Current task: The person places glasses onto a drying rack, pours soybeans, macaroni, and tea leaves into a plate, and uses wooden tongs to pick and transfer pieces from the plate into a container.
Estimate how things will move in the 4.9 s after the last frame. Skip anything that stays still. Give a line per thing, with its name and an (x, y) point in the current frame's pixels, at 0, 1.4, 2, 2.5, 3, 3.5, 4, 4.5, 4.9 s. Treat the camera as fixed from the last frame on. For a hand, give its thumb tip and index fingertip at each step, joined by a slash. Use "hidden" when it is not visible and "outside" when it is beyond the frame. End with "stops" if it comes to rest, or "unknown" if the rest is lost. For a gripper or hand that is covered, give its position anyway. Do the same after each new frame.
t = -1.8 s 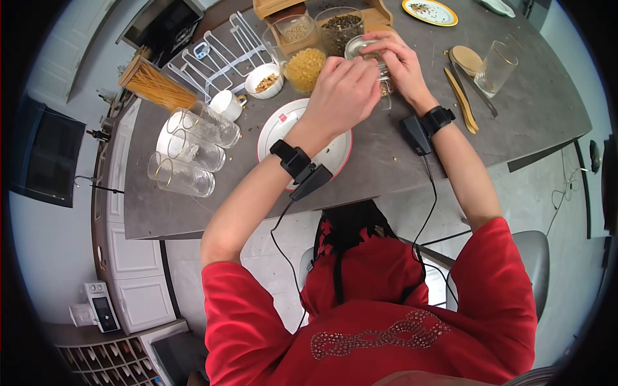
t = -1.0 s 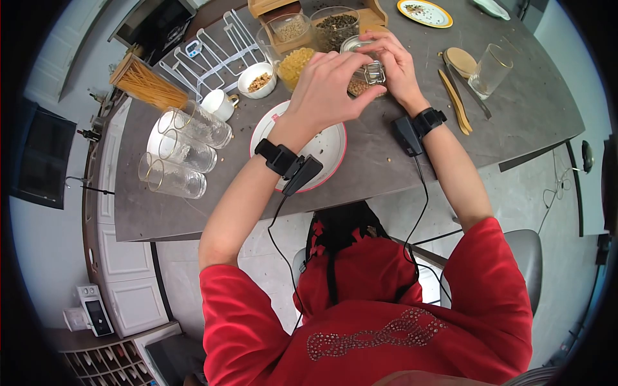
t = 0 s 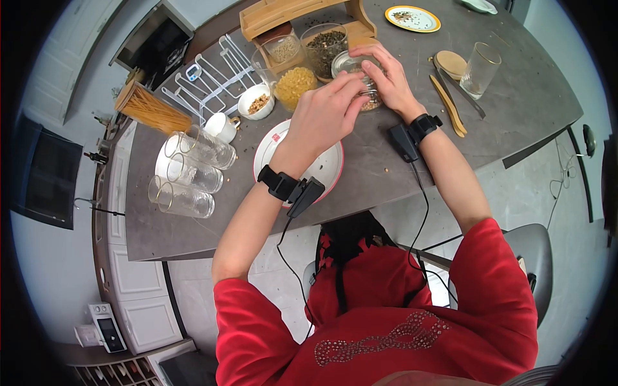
clip-top glass jar of soybeans: (359, 81) (363, 80) (362, 84) (358, 85) (362, 89) (363, 92) (363, 83) (389, 64) (394, 58)
left hand: (365, 102)/(360, 92) (370, 101)/(366, 95) (369, 92)/(362, 85) (380, 114)/(362, 87) (378, 122)/(361, 66) (369, 123)/(346, 48) (351, 115)/(343, 54) (255, 91)/(252, 84) (254, 111)/(249, 103)
right hand: (363, 63)/(354, 54) (364, 64)/(356, 57) (362, 70)/(355, 60) (364, 69)/(355, 63) (365, 68)/(354, 57) (366, 69)/(354, 62) (375, 63)/(364, 58) (401, 45)/(397, 42) (401, 37)/(400, 29)

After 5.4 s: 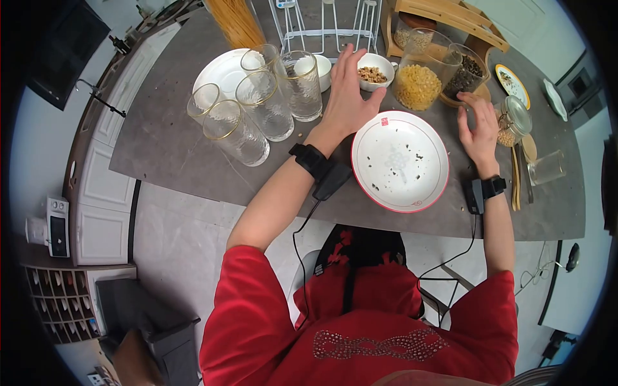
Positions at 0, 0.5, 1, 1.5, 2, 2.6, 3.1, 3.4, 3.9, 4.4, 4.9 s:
round wooden lid: (528, 149) (528, 149) (528, 149) (526, 146) (524, 143) (542, 122) (495, 75) (474, 58) stops
left hand: (380, 92)/(364, 51) (377, 95)/(365, 53) (370, 92)/(368, 53) (370, 93)/(369, 53) (369, 95)/(369, 55) (370, 97)/(371, 58) (371, 96)/(372, 59) (373, 95)/(375, 64) (372, 97)/(377, 71) stops
right hand: (464, 109)/(462, 97) (461, 111)/(459, 98) (488, 105)/(492, 92) (529, 133)/(535, 123) (512, 132)/(526, 128) (530, 114)/(555, 120) (475, 75)/(510, 77) (461, 66)/(471, 55) (461, 76)/(475, 55) (468, 97)/(479, 81) (466, 98)/(485, 91)

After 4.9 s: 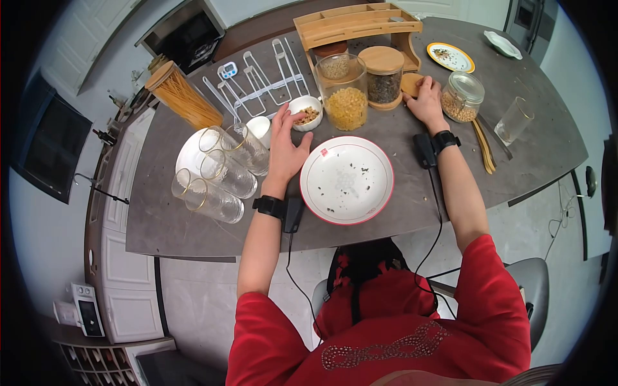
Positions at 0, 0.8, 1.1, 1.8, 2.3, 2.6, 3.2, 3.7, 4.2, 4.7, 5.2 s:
round wooden lid: (412, 85) (361, 61) (341, 65) (336, 70) (342, 67) stops
gold-rimmed drinking glass: (188, 185) (188, 185) (188, 185) (188, 185) (188, 185) (188, 185) (198, 189) (157, 183) (186, 86) (212, 73) (230, 94)
gold-rimmed drinking glass: (248, 150) (248, 150) (248, 150) (248, 150) (248, 150) (248, 150) (250, 148) (238, 22) (279, 34) (280, 51) (289, 72)
left hand: (309, 136)/(304, 116) (310, 132)/(301, 114) (310, 130)/(301, 113) (311, 130)/(298, 113) (288, 138)/(286, 125) (164, 197)/(150, 156) (216, 208)/(198, 182) (175, 196)/(149, 178) (182, 109)/(168, 84) (208, 81)/(198, 60) (235, 96)/(226, 77)
right hand: (403, 94)/(419, 78) (351, 81)/(362, 53) (344, 85)/(345, 60) (343, 95)/(339, 70) (369, 93)/(368, 71) (307, 125)/(297, 111) (256, 167)/(254, 137) (264, 34)/(245, 5) (309, 34)/(283, 16) (287, 36)/(277, 41) (283, 73)/(280, 74)

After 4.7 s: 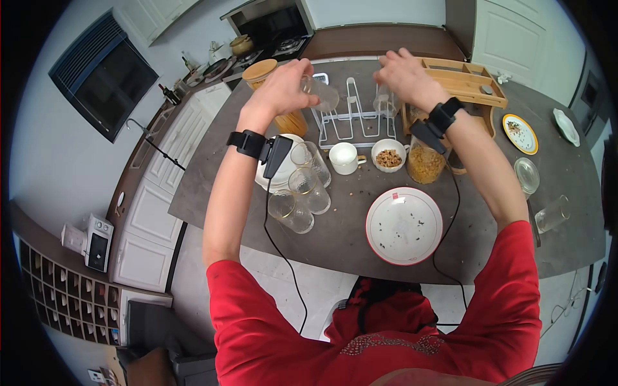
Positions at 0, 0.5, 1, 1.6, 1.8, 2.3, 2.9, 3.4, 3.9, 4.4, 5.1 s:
gold-rimmed drinking glass: (320, 94) (326, 114) stops
gold-rimmed drinking glass: (387, 96) (385, 114) stops
gold-rimmed drinking glass: (291, 211) (291, 211) (291, 211) (292, 215) (263, 215) (193, 119) (298, 51) (316, 67) (326, 85) stops
gold-rimmed drinking glass: (310, 161) (310, 161) (310, 161) (314, 168) (308, 146) (334, 28) (373, 27) (395, 32) (374, 45) (359, 54) (373, 79)
left hand: (315, 101)/(308, 76) (332, 119)/(325, 96) (322, 132)/(303, 93) (297, 224)/(280, 191) (257, 224)/(243, 196) (181, 145)/(192, 128) (320, 56)/(288, 48) (332, 72)/(305, 61) (331, 90)/(317, 66) (328, 91)/(316, 77) (274, 139)/(272, 134)
right hand: (394, 81)/(383, 81) (377, 110)/(374, 109) (362, 126)/(343, 119) (326, 163)/(294, 160) (327, 143)/(296, 131) (353, 27)/(358, 22) (401, 24)/(384, 33) (417, 31)/(399, 46) (368, 45)/(394, 37) (361, 64)/(377, 29) (374, 86)/(390, 56)

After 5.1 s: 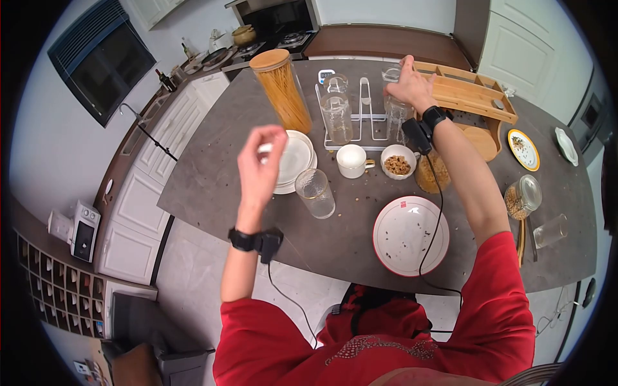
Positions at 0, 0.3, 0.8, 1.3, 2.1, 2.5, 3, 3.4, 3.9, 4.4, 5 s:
gold-rimmed drinking glass: (315, 193) (318, 192) (306, 164) (348, 84) (364, 95) (369, 113) (366, 117) (366, 117) (366, 117) (366, 117) hidden
left hand: (285, 136)/(281, 130) (331, 195)/(310, 166) (295, 153)/(277, 145) (317, 91)/(318, 89) (301, 153)/(287, 143) (308, 155)/(297, 146) (340, 147)/(331, 137) (366, 153)/(361, 138) (373, 181)/(377, 169) (373, 180)/(370, 161) (373, 251)/(361, 202)
right hand: (390, 88)/(407, 60) (388, 91)/(411, 61) (373, 78)/(394, 55) (358, 88)/(356, 53) (365, 107)/(362, 70) (367, 124)/(358, 90) (386, 122)/(382, 89) (466, 189)/(465, 186) (463, 192)/(463, 187) (463, 192)/(462, 189) (461, 184)/(457, 181)

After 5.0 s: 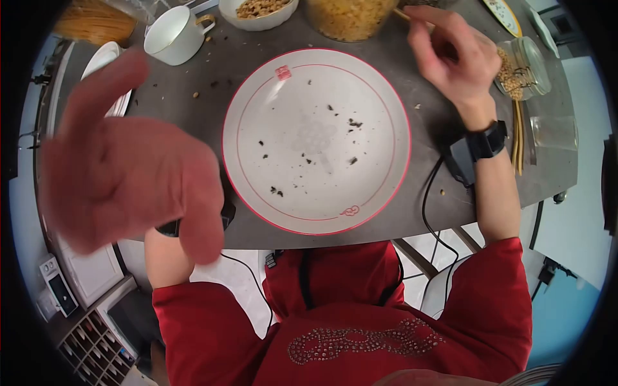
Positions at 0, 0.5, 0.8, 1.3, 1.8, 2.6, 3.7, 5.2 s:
left hand: (182, 267)/(51, 188) (204, 113)/(175, 20) (172, 286)/(81, 224) (258, 311)/(153, 254) (297, 343)/outside (261, 350)/(177, 369) (416, 244)/(460, 233) (164, 43)/(181, 31)
right hand: (418, 20)/(410, 10) (417, 41)/(408, 30) (428, 108)/(416, 41) (405, 55)/(417, 29) (402, 43)/(393, 33) (401, 46)/(395, 22) (397, 40)/(385, 28) (466, 21)/(470, 15)

